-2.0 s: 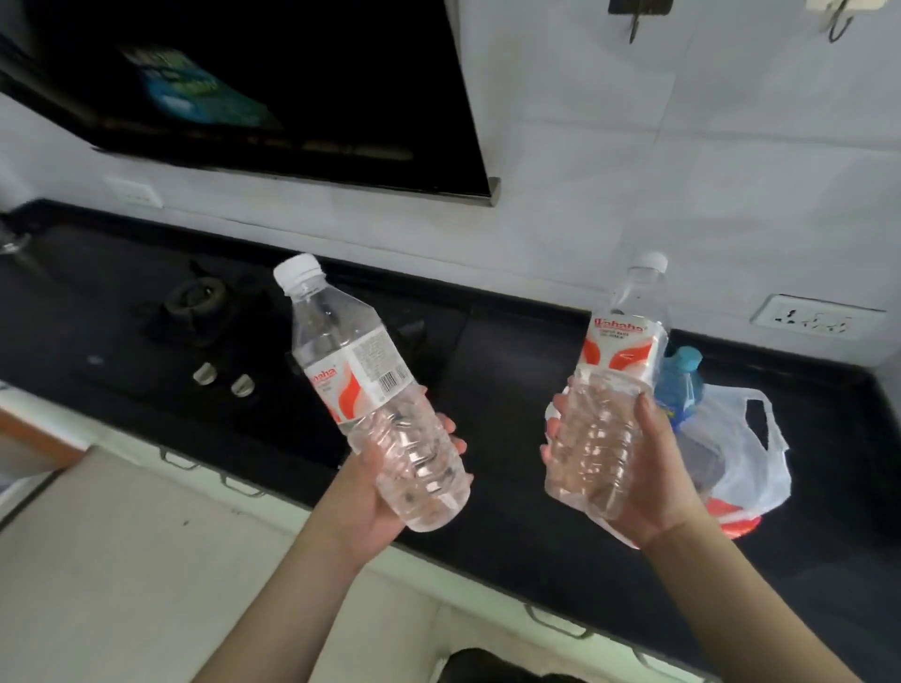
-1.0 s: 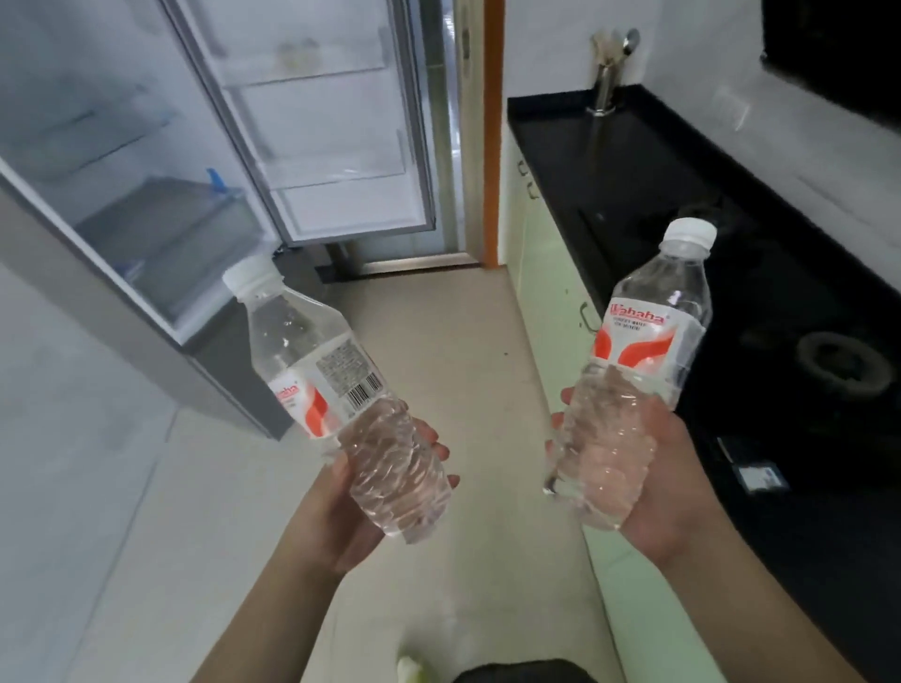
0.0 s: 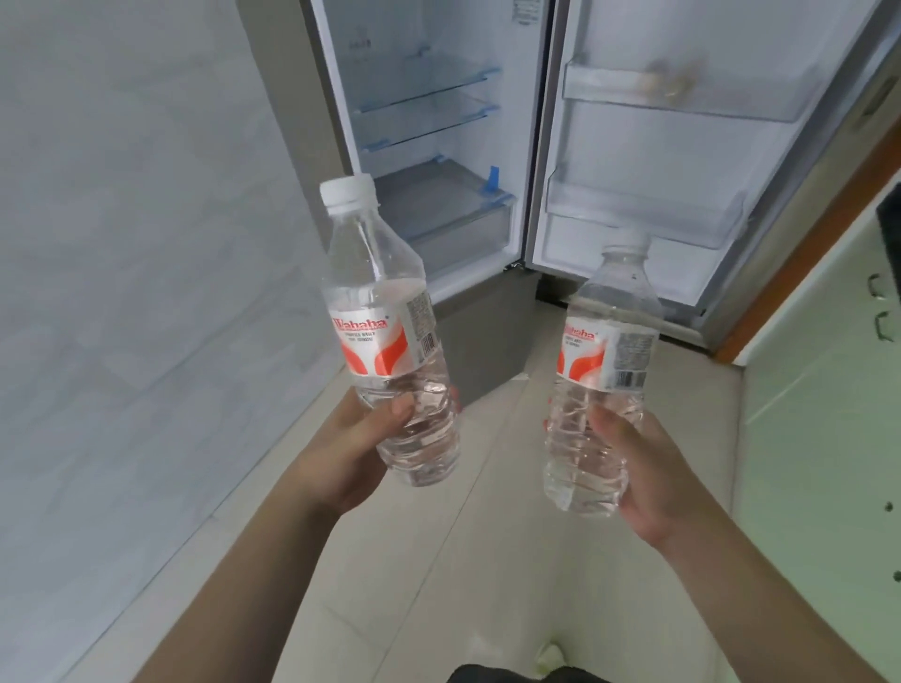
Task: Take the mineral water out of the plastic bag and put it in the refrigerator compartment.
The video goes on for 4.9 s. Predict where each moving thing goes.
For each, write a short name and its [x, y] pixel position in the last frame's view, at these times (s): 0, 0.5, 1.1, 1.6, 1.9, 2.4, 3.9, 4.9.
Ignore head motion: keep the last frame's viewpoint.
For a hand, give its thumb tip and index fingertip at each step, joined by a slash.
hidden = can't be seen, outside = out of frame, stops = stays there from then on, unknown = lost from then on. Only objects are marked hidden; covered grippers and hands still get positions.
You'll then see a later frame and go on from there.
clear water bottle with red and white label: [390, 335] [461, 205] outside outside outside outside [366, 19] [364, 21]
clear water bottle with red and white label: [602, 377] [618, 212] [521, 16] outside outside outside [399, 10] [399, 14]
left hand: [423, 387]/[446, 377] [495, 235]/[479, 245] [435, 31]/[432, 47] outside outside outside [385, 42]/[367, 31] [391, 51]/[364, 34]
right hand: [596, 423]/[560, 390] [615, 247]/[584, 246] [505, 43]/[502, 57] outside outside outside [385, 40]/[393, 20] [409, 39]/[413, 42]

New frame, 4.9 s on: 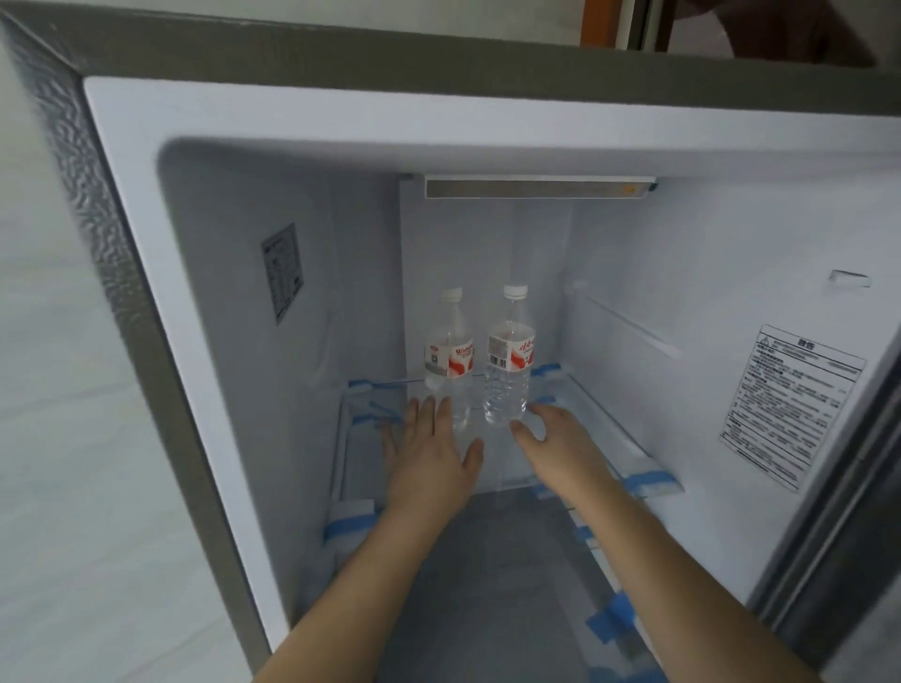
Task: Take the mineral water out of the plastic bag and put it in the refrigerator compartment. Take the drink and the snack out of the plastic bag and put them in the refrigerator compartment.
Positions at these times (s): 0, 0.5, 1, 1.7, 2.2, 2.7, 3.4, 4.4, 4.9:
left hand: [473, 431]/[439, 389] [486, 528]/[472, 463] outside/[558, 625] outside unknown
right hand: [510, 419]/[522, 406] [546, 529]/[560, 491] outside/[683, 663] outside unknown

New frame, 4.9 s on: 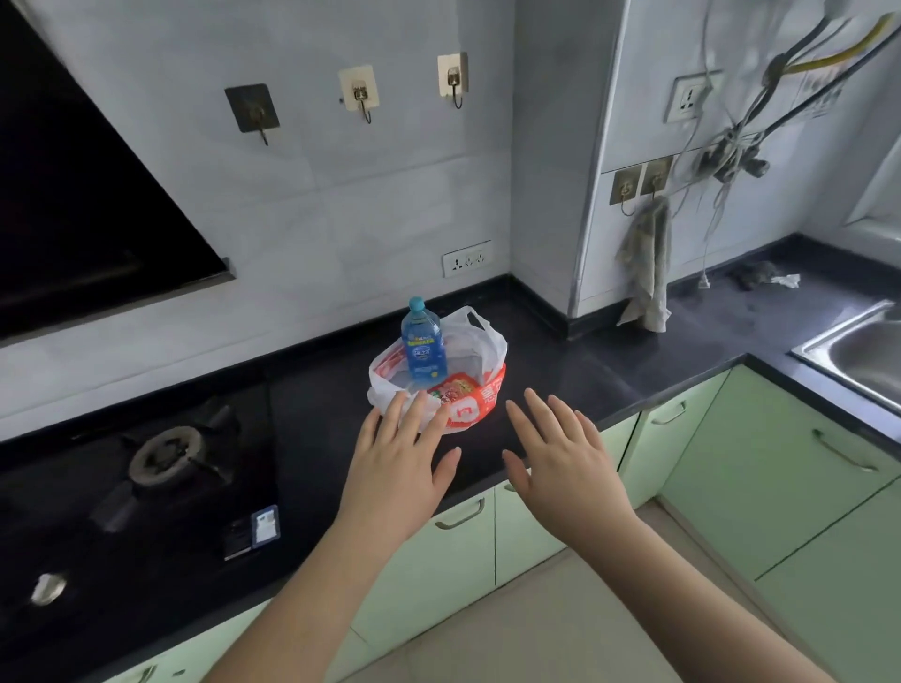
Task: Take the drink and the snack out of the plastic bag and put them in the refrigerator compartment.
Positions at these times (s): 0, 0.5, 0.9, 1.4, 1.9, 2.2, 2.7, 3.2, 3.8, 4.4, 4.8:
blue drink bottle: [424, 345] [424, 345] [424, 345] [424, 345] [423, 342] [423, 346] [423, 345] [422, 345] [396, 325] [359, 334] [311, 346]
red snack packet: [455, 390] [455, 390] [455, 390] [455, 390] [455, 390] [449, 394] [445, 390] [446, 389] [459, 331] [451, 355] [432, 352]
left hand: [453, 447]/[442, 406] [412, 367]/[402, 337] [412, 366]/[400, 338] [419, 354]/[401, 333] [428, 350]/[405, 336] [432, 351]/[409, 334] [438, 351]/[409, 334] [438, 350]/[413, 339] [417, 331]/[389, 316] [366, 322]/[366, 326] [306, 333]/[326, 338]
right hand: [505, 449]/[516, 412] [432, 369]/[440, 336] [427, 359]/[435, 332] [441, 361]/[443, 337] [456, 397]/[459, 373] [459, 396]/[469, 369] [464, 384]/[466, 365] [460, 386]/[467, 384] [470, 319]/[472, 321] [457, 342]/[458, 353] [439, 338]/[443, 353]

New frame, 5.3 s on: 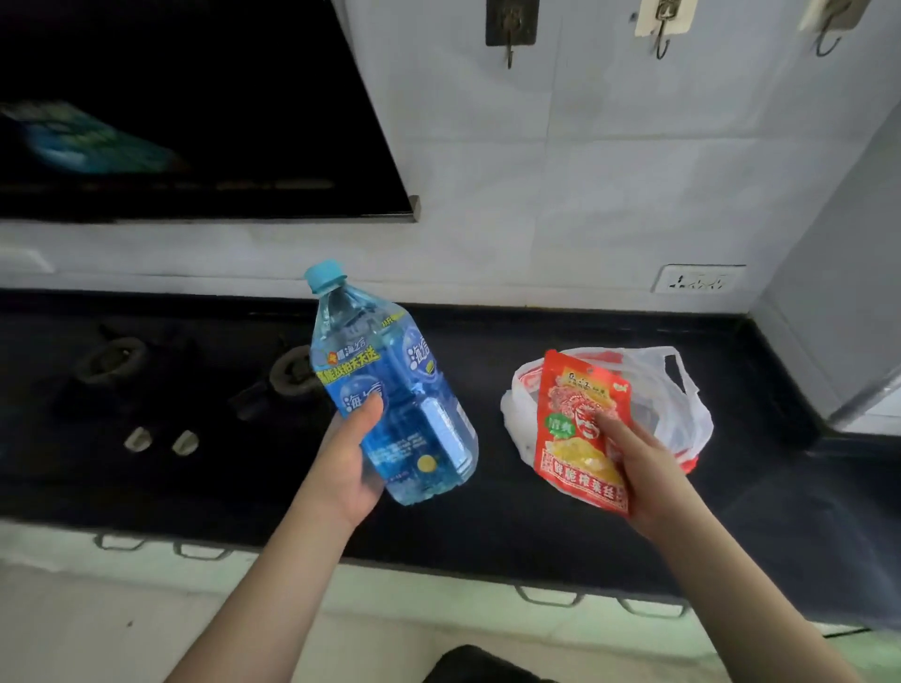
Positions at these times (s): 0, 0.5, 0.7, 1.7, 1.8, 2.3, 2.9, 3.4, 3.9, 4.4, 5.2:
blue drink bottle: [391, 390] [339, 563] outside hidden hidden hidden hidden hidden hidden hidden hidden
red snack packet: [583, 431] [517, 485] [459, 533] hidden hidden hidden hidden hidden hidden hidden hidden
left hand: [394, 398]/[403, 371] [318, 555]/[340, 503] outside/[220, 589] unknown
right hand: [596, 407]/[594, 408] [523, 448]/[519, 435] [456, 499]/[453, 480] unknown

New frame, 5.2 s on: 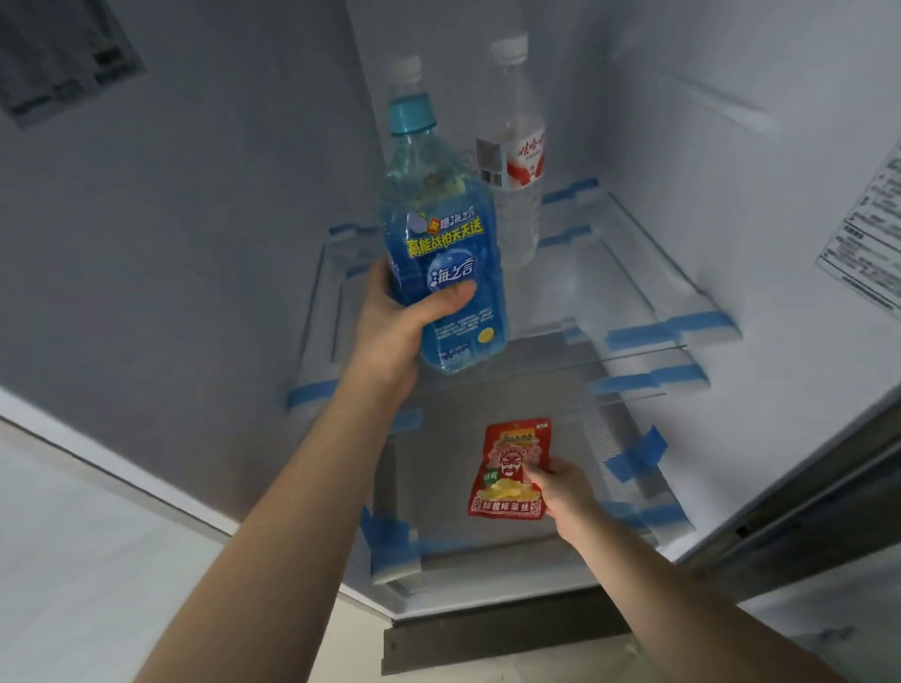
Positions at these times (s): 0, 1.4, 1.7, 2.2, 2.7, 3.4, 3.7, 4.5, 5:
blue drink bottle: [443, 246] [462, 223] [462, 221] [464, 220] [464, 204] stops
red snack packet: [511, 469] [498, 432] stops
left hand: [474, 295]/[432, 260] [481, 276]/[428, 227] [482, 270]/[435, 225] [463, 289]/[410, 241] [455, 271]/[428, 235] [439, 348]/[405, 314] [441, 431]/[420, 378] [428, 674]/[427, 574] outside
right hand: [521, 459]/[521, 461] [454, 438]/[441, 437] [495, 285]/[516, 239] [483, 289]/[503, 234] [484, 274]/[501, 220] [517, 323]/[525, 274] [497, 406]/[510, 350] outside/[573, 595] outside

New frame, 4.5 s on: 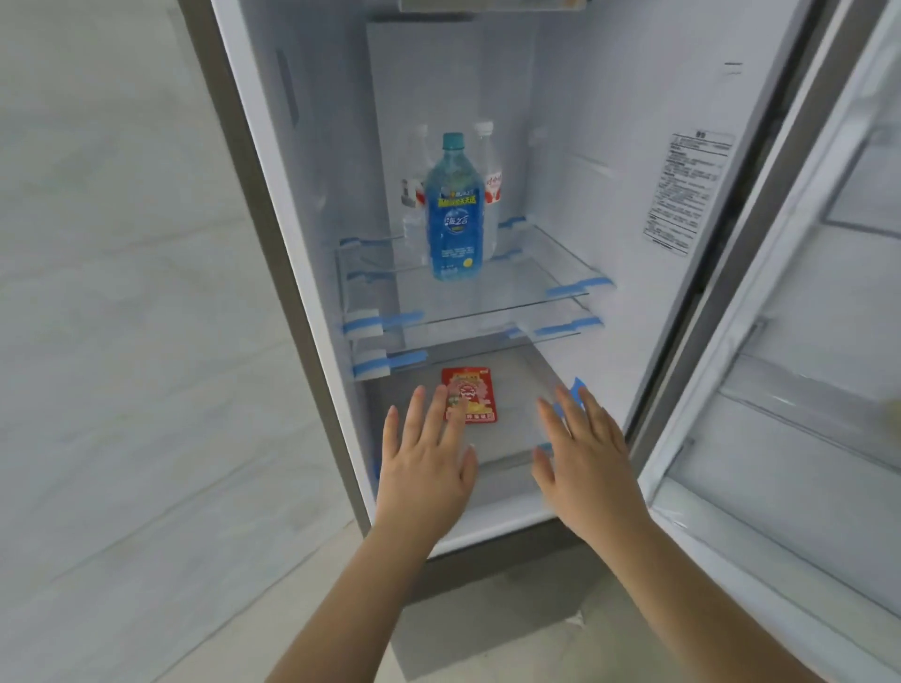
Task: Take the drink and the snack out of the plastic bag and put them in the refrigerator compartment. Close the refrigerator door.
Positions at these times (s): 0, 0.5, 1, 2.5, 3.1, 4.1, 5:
grey refrigerator door with clear shelves: [802, 394] [802, 394] [802, 394] outside outside [700, 429] [528, 300]
left hand: [467, 450]/[456, 410] [664, 514]/[650, 460] [885, 646]/[883, 580] outside outside outside [417, 551]/[376, 499]
right hand: [536, 453]/[542, 403] [707, 549]/[723, 493] outside outside outside outside [493, 505]/[480, 442]

